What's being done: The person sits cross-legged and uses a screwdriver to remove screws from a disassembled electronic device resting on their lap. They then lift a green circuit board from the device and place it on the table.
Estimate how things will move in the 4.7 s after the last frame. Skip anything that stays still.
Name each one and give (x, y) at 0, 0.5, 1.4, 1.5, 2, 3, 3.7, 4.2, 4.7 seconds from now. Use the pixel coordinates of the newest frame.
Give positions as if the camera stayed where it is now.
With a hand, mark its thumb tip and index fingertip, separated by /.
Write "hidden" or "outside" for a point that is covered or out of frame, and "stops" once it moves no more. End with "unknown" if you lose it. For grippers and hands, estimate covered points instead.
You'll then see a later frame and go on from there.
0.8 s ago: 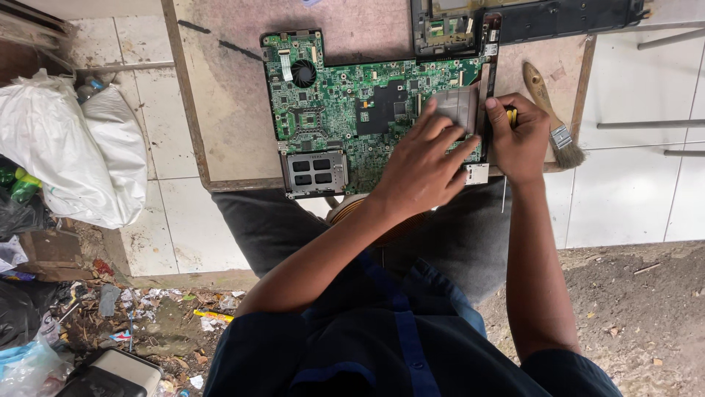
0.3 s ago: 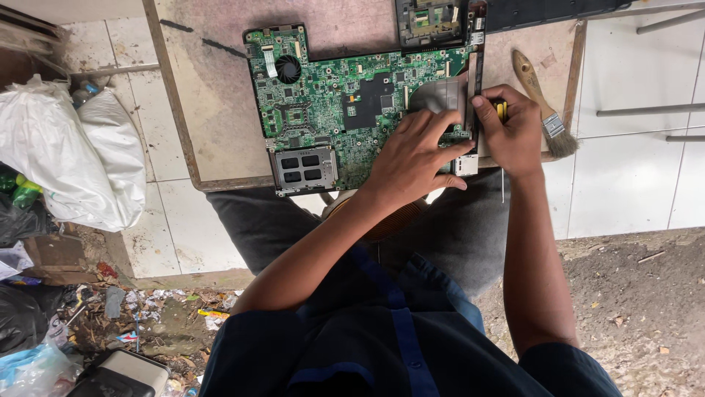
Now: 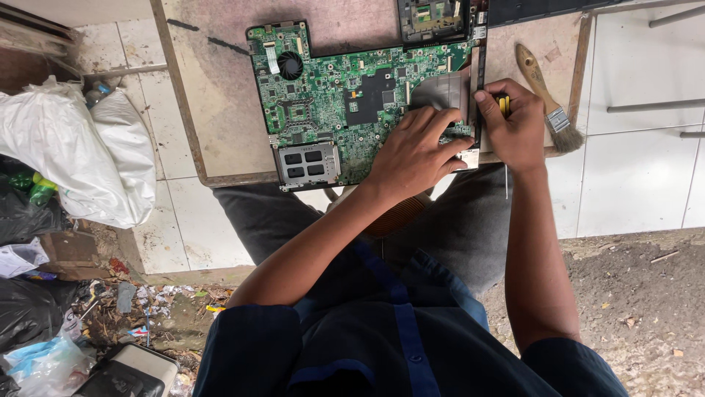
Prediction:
green circuit board in black laptop base: (370, 101) (382, 104) (382, 110) stops
left hand: (468, 166)/(463, 146) (358, 143)/(346, 121) (271, 80)/(265, 75) (269, 78)/(264, 78) (285, 49)/(252, 39) (344, 102)/(297, 47) (414, 131)/(386, 52) (444, 135)/(422, 59) (417, 77)/(421, 65)

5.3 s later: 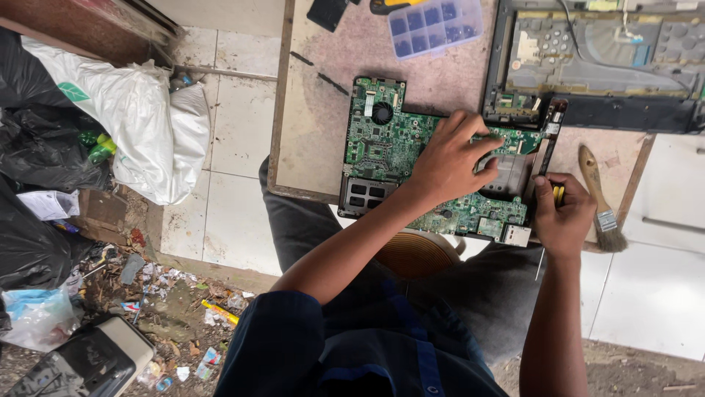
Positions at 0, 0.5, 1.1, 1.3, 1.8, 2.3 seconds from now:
left hand: (493, 160)/(500, 142) (398, 124)/(400, 98) (414, 140)/(409, 109) (464, 184)/(464, 131) (493, 232)/(494, 188) (487, 246)/(508, 197)

